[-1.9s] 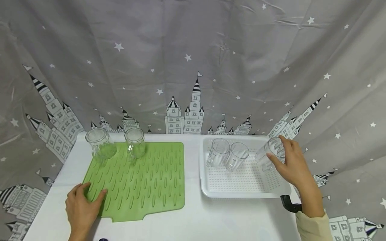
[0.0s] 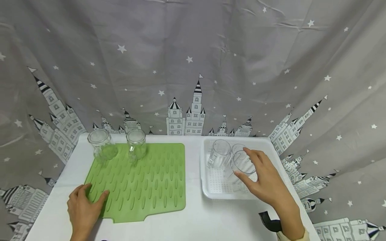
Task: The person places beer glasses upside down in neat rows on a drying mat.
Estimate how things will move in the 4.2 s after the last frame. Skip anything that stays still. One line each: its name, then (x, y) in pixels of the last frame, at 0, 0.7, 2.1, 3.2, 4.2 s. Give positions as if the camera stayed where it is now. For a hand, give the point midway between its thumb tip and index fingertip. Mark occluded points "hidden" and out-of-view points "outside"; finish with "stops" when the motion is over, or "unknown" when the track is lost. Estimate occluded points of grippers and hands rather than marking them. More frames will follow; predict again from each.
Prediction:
clear glass beer mug: (241, 167) (208, 169) (191, 176) (186, 183) (182, 188)
left hand: (90, 188) (91, 188) (175, 186) (176, 190) (161, 187)
right hand: (232, 160) (199, 162) (181, 168) (179, 176) (188, 185)

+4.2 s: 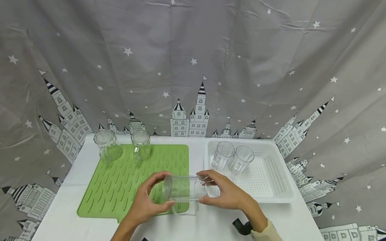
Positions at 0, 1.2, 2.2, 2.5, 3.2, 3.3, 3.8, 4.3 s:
clear glass beer mug: (185, 189) (175, 190) (176, 191) (176, 188) (168, 157) (169, 154) (169, 147) (170, 147)
left hand: (165, 188) (170, 185) (172, 186) (171, 182) (161, 149) (162, 147) (163, 141) (164, 140)
right hand: (191, 186) (219, 159) (233, 152) stops

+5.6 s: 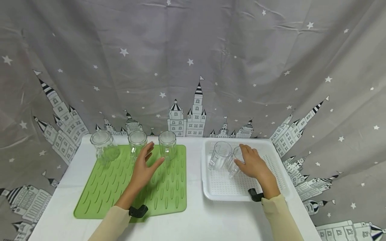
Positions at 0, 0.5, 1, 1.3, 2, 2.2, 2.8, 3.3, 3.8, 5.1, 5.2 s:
clear glass beer mug: (238, 160) (238, 160) (238, 160) (238, 160) (239, 159) (238, 160) (243, 158) (246, 160) (241, 162) (190, 168) (186, 170)
left hand: (151, 150) (120, 170) (86, 189) (89, 191) stops

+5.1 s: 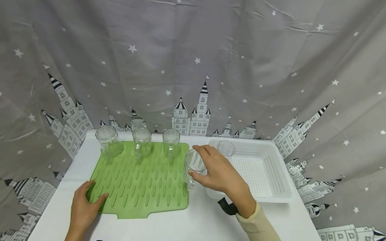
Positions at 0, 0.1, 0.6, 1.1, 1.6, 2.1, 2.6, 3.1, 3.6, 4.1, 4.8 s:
clear glass beer mug: (195, 167) (191, 168) (174, 171) (160, 177) (159, 178) (159, 181) (159, 181) (160, 182) (164, 181) (136, 182) (122, 172)
left hand: (92, 186) (93, 186) (92, 186) (93, 186) (140, 184) (157, 185) (152, 184) (144, 185) (141, 183) (128, 176) (114, 164)
right hand: (184, 159) (181, 159) (164, 164) (149, 169) (148, 171) (148, 175) (152, 173) (166, 172) (171, 173) (202, 149) (215, 146)

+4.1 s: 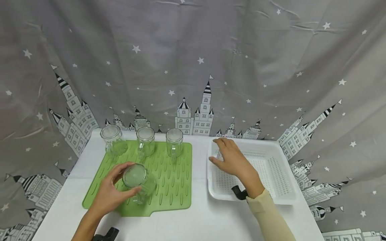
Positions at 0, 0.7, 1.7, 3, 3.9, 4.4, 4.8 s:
clear glass beer mug: (139, 181) (125, 170) (120, 162) stops
left hand: (132, 175) (118, 163) (111, 154) (88, 174) (101, 189) stops
right hand: (204, 149) (218, 146) stops

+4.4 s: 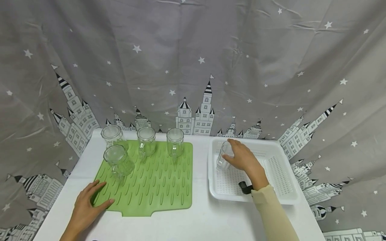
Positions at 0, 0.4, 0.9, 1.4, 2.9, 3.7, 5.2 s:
clear glass beer mug: (226, 155) (228, 153) (231, 145) (225, 144) (187, 160) (186, 160) (174, 173)
left hand: (102, 189) (102, 189) (103, 189) (103, 189) (102, 190) (141, 183) (166, 178)
right hand: (219, 146) (220, 146) (223, 138) (216, 137) (175, 152) (174, 154) (166, 168)

